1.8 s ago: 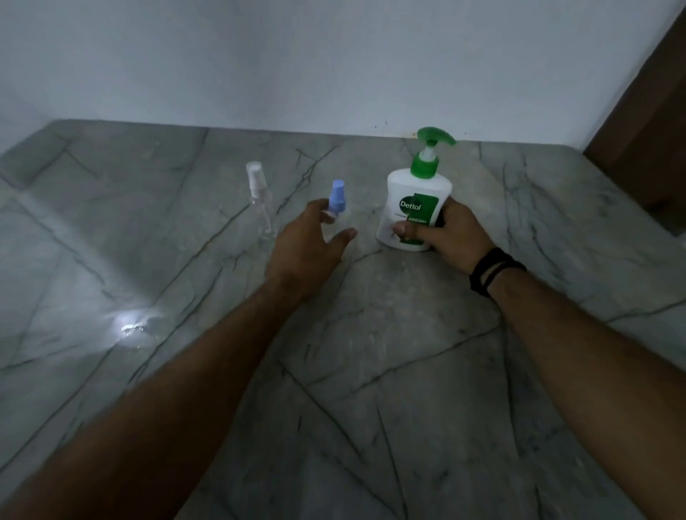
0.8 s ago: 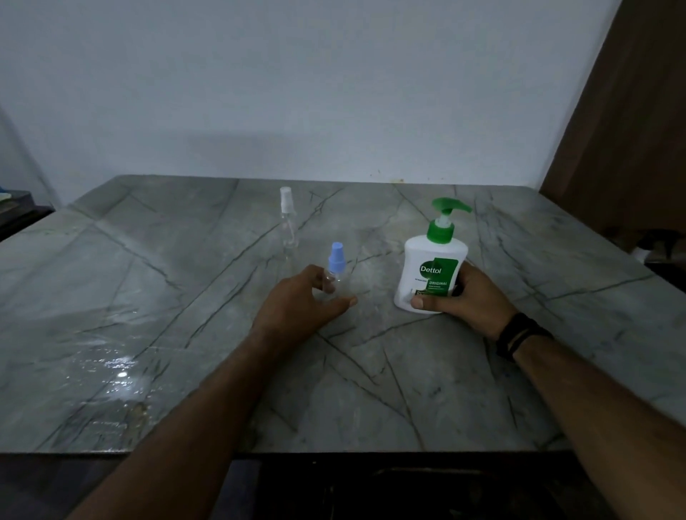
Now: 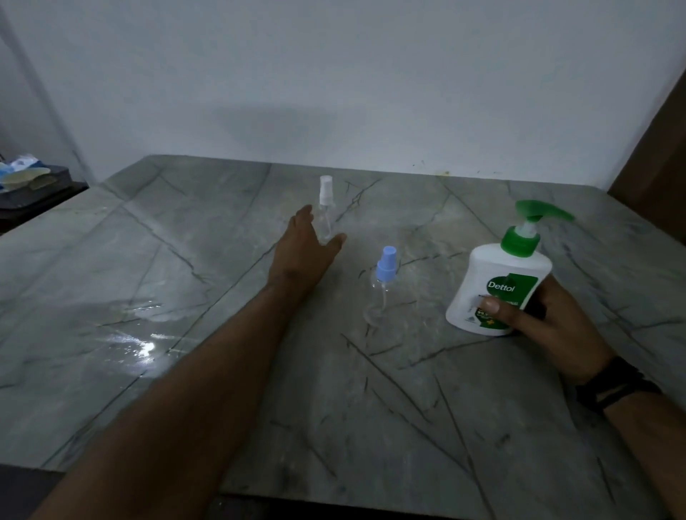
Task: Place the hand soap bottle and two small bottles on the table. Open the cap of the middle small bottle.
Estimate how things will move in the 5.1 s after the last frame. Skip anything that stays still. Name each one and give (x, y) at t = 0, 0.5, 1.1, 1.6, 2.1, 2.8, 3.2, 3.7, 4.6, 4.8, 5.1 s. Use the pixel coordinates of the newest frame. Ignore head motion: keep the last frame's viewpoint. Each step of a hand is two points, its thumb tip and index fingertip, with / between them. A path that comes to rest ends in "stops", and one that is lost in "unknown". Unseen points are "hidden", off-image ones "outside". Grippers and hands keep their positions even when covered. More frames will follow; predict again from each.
small round clear bottle: (379, 301) (379, 301) (379, 301) (379, 301) (381, 292) (375, 279) (382, 276) (382, 273) stops
blue spray cap with tube: (387, 264) (387, 264) (387, 264) (387, 264) (389, 254) (378, 243) (381, 238) (385, 239) (357, 201) (337, 283) (350, 308)
slim clear spray bottle with white cap: (326, 210) (325, 210) (292, 250) (287, 257) (286, 257) (296, 261) stops
left hand: (344, 234)/(308, 208) (340, 228)/(322, 227) (313, 278)/(295, 266) (308, 291)/(288, 276) (309, 291)/(284, 261) (330, 273)/(309, 253) (381, 249)/(380, 225) (389, 238)/(385, 242) (377, 212)/(363, 185) (357, 289)/(347, 272) (360, 306)/(348, 287)
right hand: (490, 305)/(489, 265) (508, 292)/(504, 258) (544, 278)/(564, 242) (502, 291)/(527, 258) (363, 298)/(385, 261) (355, 284)/(380, 256) (365, 280)/(381, 256) (357, 281)/(380, 254) (357, 284)/(382, 254) (354, 286)/(381, 256) (362, 281)/(385, 251)

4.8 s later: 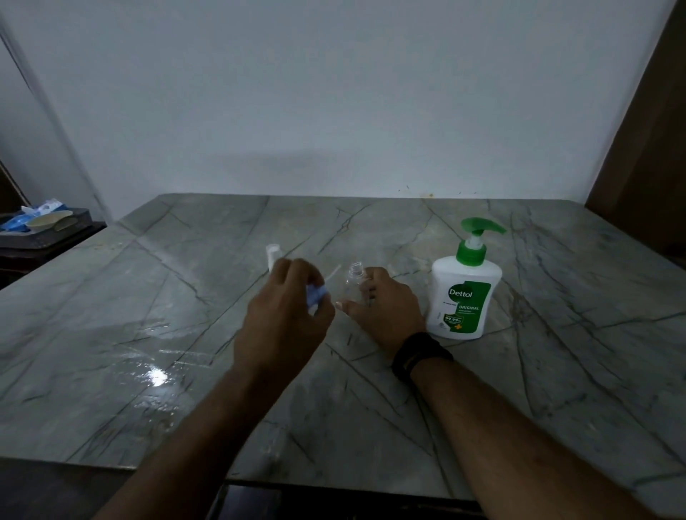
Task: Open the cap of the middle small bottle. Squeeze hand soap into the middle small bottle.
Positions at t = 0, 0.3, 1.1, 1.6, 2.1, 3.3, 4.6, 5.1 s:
white Dettol soap bottle with green pump: (463, 289) (463, 289) (463, 289) (463, 289) (463, 289) (440, 277) (430, 282) (435, 279)
small round clear bottle: (355, 286) (359, 286) (361, 285) (358, 288) (356, 288) (358, 288) (387, 293) (387, 293)
blue spray cap with tube: (314, 295) (331, 319) hidden hidden hidden (342, 320) (342, 320) hidden
left hand: (333, 300)/(323, 285) (341, 317)/(329, 301) (364, 299)/(349, 281) (368, 296)/(350, 283) (369, 297)/(347, 285) (375, 302)/(348, 282) (441, 215)/(429, 194) (399, 292)/(373, 259)
right hand: (337, 300)/(362, 272) (343, 295)/(365, 268) (349, 288)/(369, 255) (358, 308)/(374, 256) (417, 292)/(503, 251) (421, 263)/(428, 245) (402, 269)/(439, 195) (403, 264)/(426, 200)

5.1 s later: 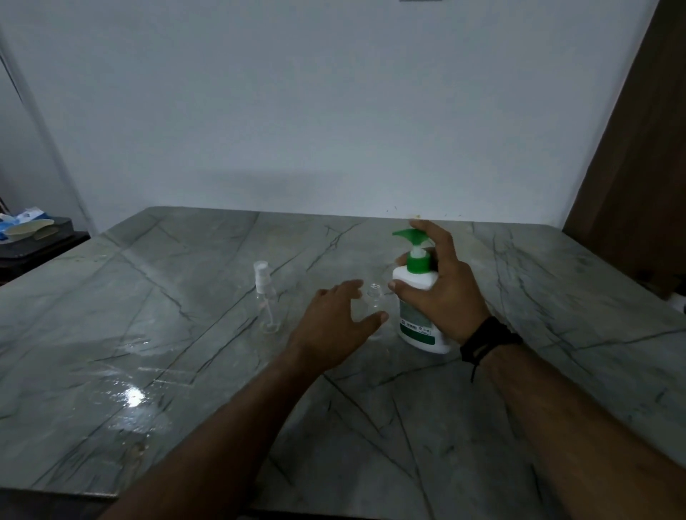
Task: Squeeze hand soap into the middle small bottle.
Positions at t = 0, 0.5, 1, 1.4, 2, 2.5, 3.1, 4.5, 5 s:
white Dettol soap bottle with green pump: (420, 300) (407, 300) (409, 315) (407, 317) (403, 321) stops
small round clear bottle: (373, 307) (344, 301) (347, 303) stops
left hand: (385, 312)/(361, 279) (359, 306)/(340, 287) (364, 311)/(346, 289) (363, 312)/(347, 295) stops
right hand: (389, 285)/(412, 223) (383, 296)/(383, 228) (383, 310)/(362, 248) (382, 312)/(361, 258) (379, 315)/(359, 264) (381, 313)/(365, 267) (379, 314)/(359, 266) (381, 312)/(367, 267) (377, 313)/(360, 268)

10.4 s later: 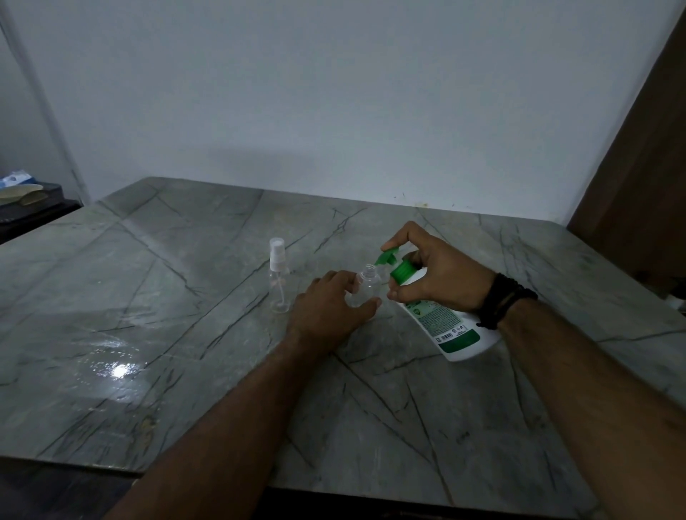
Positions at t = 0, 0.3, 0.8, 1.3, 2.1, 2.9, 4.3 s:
white Dettol soap bottle with green pump: (433, 308) (431, 309) (432, 309) (440, 310) (452, 319) (446, 318) (435, 313)
left hand: (379, 298)/(357, 279) (380, 298)/(358, 281) (371, 283)/(353, 258) (393, 253)/(394, 235) (404, 257)/(404, 244) (404, 255)/(403, 244) (406, 252)/(396, 240)
right hand: (393, 295)/(386, 253) (393, 296)/(382, 252) (394, 297)/(382, 245) (408, 290)/(402, 243) (433, 308)/(414, 232) (413, 303)/(411, 229) (387, 312)/(397, 227)

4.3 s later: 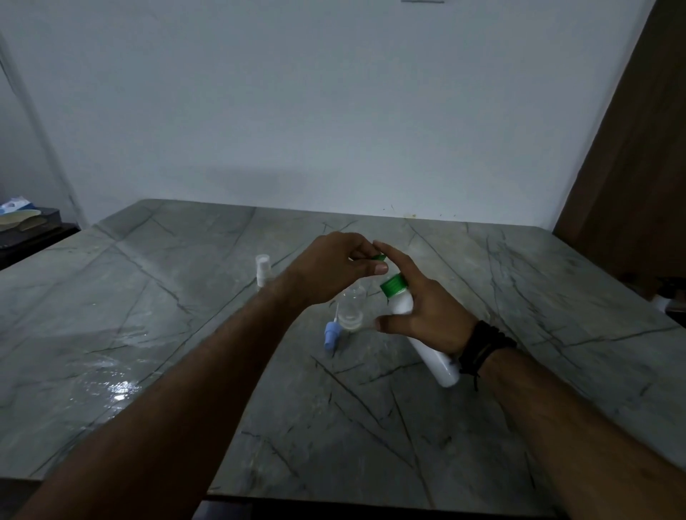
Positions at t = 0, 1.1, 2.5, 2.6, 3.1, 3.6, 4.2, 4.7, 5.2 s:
white Dettol soap bottle with green pump: (416, 323) (403, 322) stops
left hand: (386, 265)/(378, 253) (364, 306)/(346, 285) stops
right hand: (370, 324)/(376, 241) (366, 319)/(368, 265) stops

